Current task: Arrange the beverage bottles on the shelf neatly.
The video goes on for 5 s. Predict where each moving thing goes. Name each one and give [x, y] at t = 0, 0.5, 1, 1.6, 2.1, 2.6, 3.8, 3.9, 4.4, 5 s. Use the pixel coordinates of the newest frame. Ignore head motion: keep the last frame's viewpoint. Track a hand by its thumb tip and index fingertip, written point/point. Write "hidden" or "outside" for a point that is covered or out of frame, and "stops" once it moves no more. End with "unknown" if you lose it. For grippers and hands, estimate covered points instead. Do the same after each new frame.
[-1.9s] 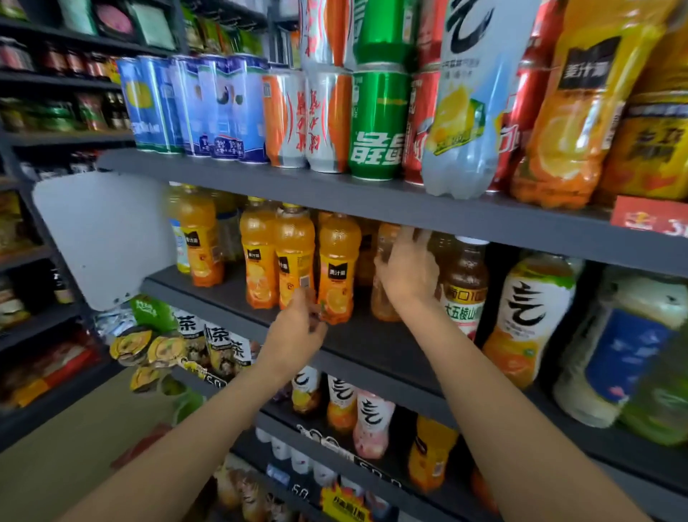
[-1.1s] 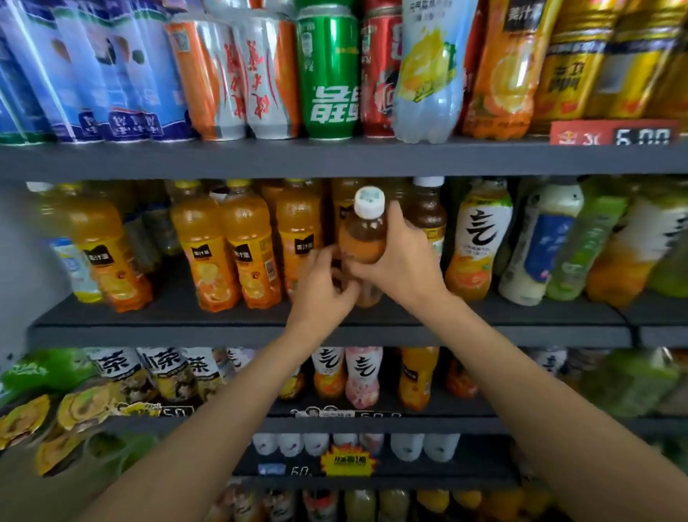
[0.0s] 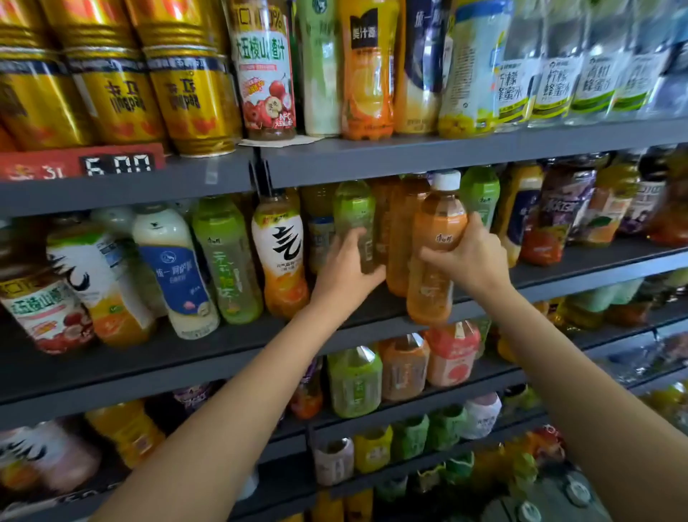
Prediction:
amber tea bottle with white cap: [435, 253] [413, 240] [399, 240] stops
hawthorn juice bottle with white cap: [41, 296] [41, 296] [41, 296] [41, 296] [30, 291] [11, 298] [386, 22] [392, 1] [289, 30] [279, 24]
left hand: [387, 264]/[366, 227] [367, 249]/[330, 239] [347, 275]/[340, 248] outside outside [17, 358]/[0, 303] [319, 82]/[309, 56] [292, 80]/[286, 58] [285, 73]/[249, 9] [290, 76]/outside
right hand: [415, 247]/[450, 226] [394, 226]/[433, 209] [386, 233]/[405, 219] [9, 309]/[13, 289] outside/[44, 236] outside/[21, 285] [350, 3]/outside outside [253, 11]/[299, 13] [333, 20]/outside

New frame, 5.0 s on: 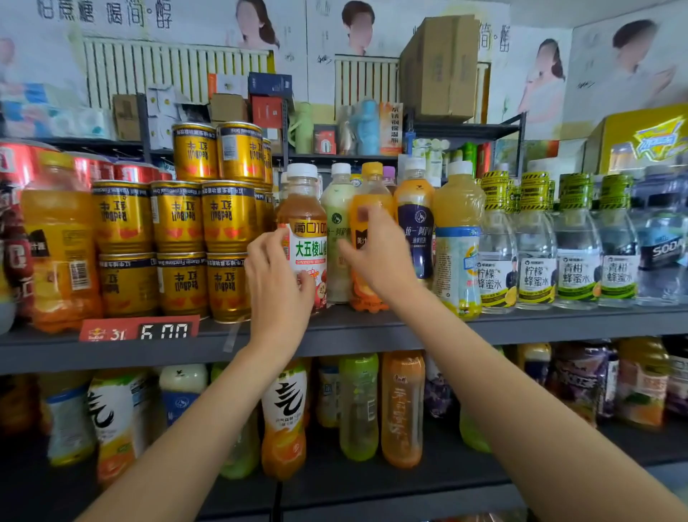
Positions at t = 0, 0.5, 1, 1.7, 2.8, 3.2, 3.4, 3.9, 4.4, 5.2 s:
orange juice bottle with yellow cap: [371, 237] [373, 240] [199, 263] outside outside outside stops
pale yellow drink bottle with blue label: [458, 242] [458, 242] [458, 242] [458, 242] [458, 242] [458, 242] [458, 242] [458, 242] [457, 236] [354, 321]
left hand: [303, 273]/[284, 228] [322, 282]/[311, 248] [285, 309]/[245, 257] outside outside outside outside/[6, 360] [326, 284]/[326, 265] [368, 306]/[368, 288] [359, 372]/[349, 325]
right hand: [338, 239]/[356, 210] [345, 215]/[380, 177] [189, 218]/[249, 152] outside outside/[31, 425] outside [27, 377]/[37, 379] [429, 249]/[479, 237] [434, 261]/[472, 249] [325, 363]/[345, 322]

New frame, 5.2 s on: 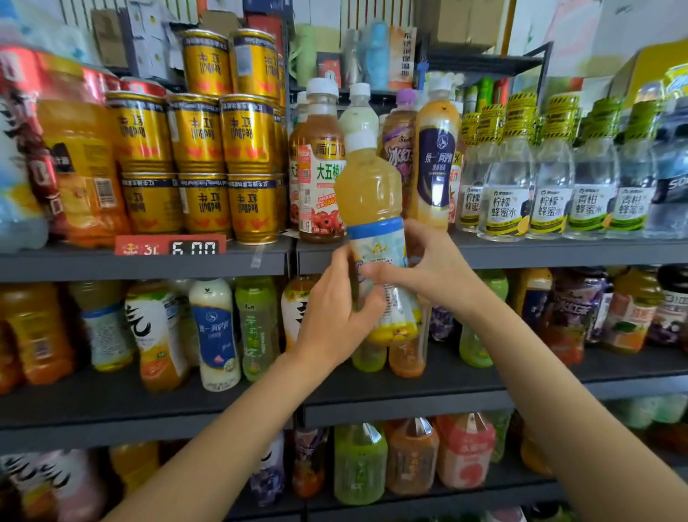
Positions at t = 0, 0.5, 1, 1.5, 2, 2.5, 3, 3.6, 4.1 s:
pale yellow drink bottle with blue label: [377, 237] [279, 339] outside outside outside outside outside stops
left hand: [384, 280]/[372, 241] [292, 378]/[273, 336] outside outside outside outside outside outside outside
right hand: [352, 272]/[367, 240] [264, 382]/[267, 334] outside outside outside outside outside outside/[4, 360] [61, 338]/[108, 330]

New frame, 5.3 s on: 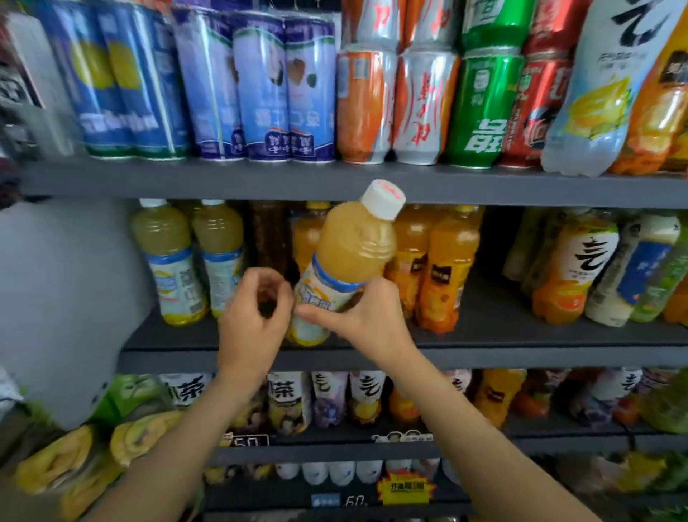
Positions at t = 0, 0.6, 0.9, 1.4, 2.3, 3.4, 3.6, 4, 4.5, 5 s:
pale yellow drink bottle with blue label: [342, 266] [231, 270] [217, 268] [202, 262] [202, 262] hidden hidden hidden hidden hidden
amber tea bottle with white cap: [271, 237] [271, 237] [271, 237] [271, 237] [272, 242] outside outside outside outside outside
left hand: [289, 282]/[284, 280] [210, 293]/[210, 276] [205, 286]/[220, 279] [220, 283]/[197, 274] [219, 282]/[196, 275] outside outside outside outside outside
right hand: [296, 310]/[322, 277] [217, 299]/[251, 275] [214, 293]/[243, 275] [248, 269]/[265, 257] [252, 277]/[294, 267] outside outside outside outside outside

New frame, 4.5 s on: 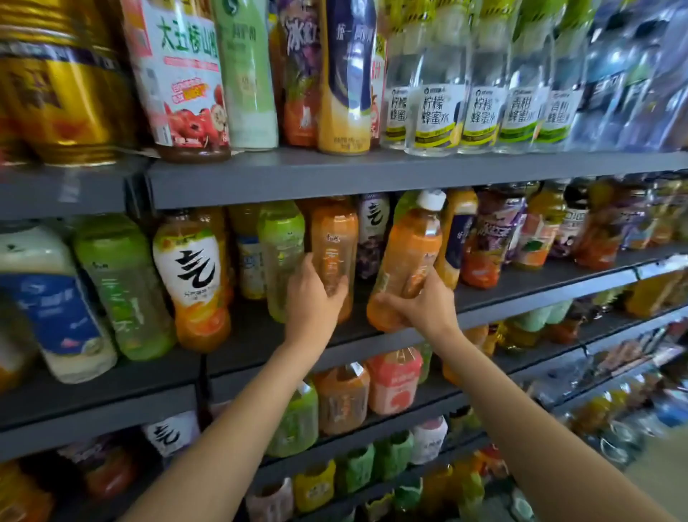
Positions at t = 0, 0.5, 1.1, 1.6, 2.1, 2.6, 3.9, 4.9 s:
amber tea bottle with white cap: [334, 256] [317, 266] [304, 270] [307, 271] [335, 266] [339, 266] [299, 271] [311, 267]
amber tea bottle with white cap: [406, 262] [396, 256] [350, 256] [337, 252] hidden hidden [343, 252] [343, 252]
green tea bottle with white cap: [406, 205] [406, 205] [406, 205] [406, 205] [406, 205] [416, 247] [375, 259] [375, 259]
purple and white sparkling water bottle: [372, 235] [372, 235] [372, 235] [372, 235] [372, 235] [372, 235] [372, 235] [421, 265]
left hand: [344, 273]/[311, 247] [343, 283]/[289, 274] [336, 291]/[281, 273] [335, 290]/[282, 270] [362, 290]/[309, 270] [366, 289]/[311, 268] [332, 290]/[280, 280] [334, 295]/[276, 280]
right hand: [374, 294]/[408, 271] [373, 287]/[400, 264] [340, 294]/[355, 269] [330, 300]/[339, 272] [410, 268]/[428, 254] [395, 271]/[420, 255] [395, 256]/[394, 242] [391, 306]/[429, 289]

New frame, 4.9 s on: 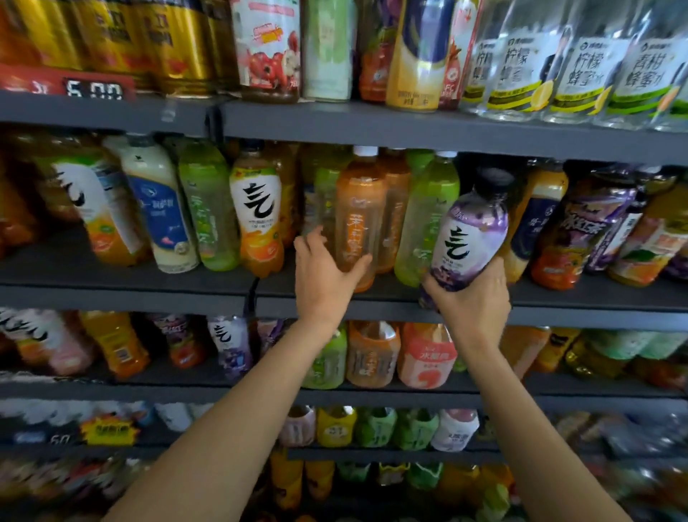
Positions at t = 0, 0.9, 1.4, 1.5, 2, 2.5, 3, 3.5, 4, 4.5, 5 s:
amber tea bottle with white cap: [359, 221] [329, 244] stops
purple and white sparkling water bottle: [469, 239] [62, 372] [103, 340] [103, 342] [106, 340] [113, 337] [120, 335] stops
orange juice bottle with yellow cap: [114, 342] [114, 342] [114, 338] [88, 340] outside outside [10, 196] [1, 191] stops
iced tea bottle with purple cap: [181, 340] [181, 340] [181, 340] [181, 340] [181, 340] [181, 340] [181, 340] [181, 340] [181, 340] [178, 341] [205, 351]
left hand: [370, 249]/[323, 225] [81, 411]/[70, 370] [118, 330]/[103, 307] [90, 350]/[81, 312] outside outside outside outside [70, 347]/[83, 325] [84, 368]/[95, 342] [183, 392]/[201, 353]
right hand: [426, 273]/[473, 267] [24, 399]/[82, 354] [93, 358]/[146, 323] [92, 358]/[147, 322] [101, 322]/[140, 315] outside outside/[41, 208] [35, 259]/[64, 235] [146, 349]/[183, 337] [140, 338]/[193, 318] [141, 359]/[188, 333]

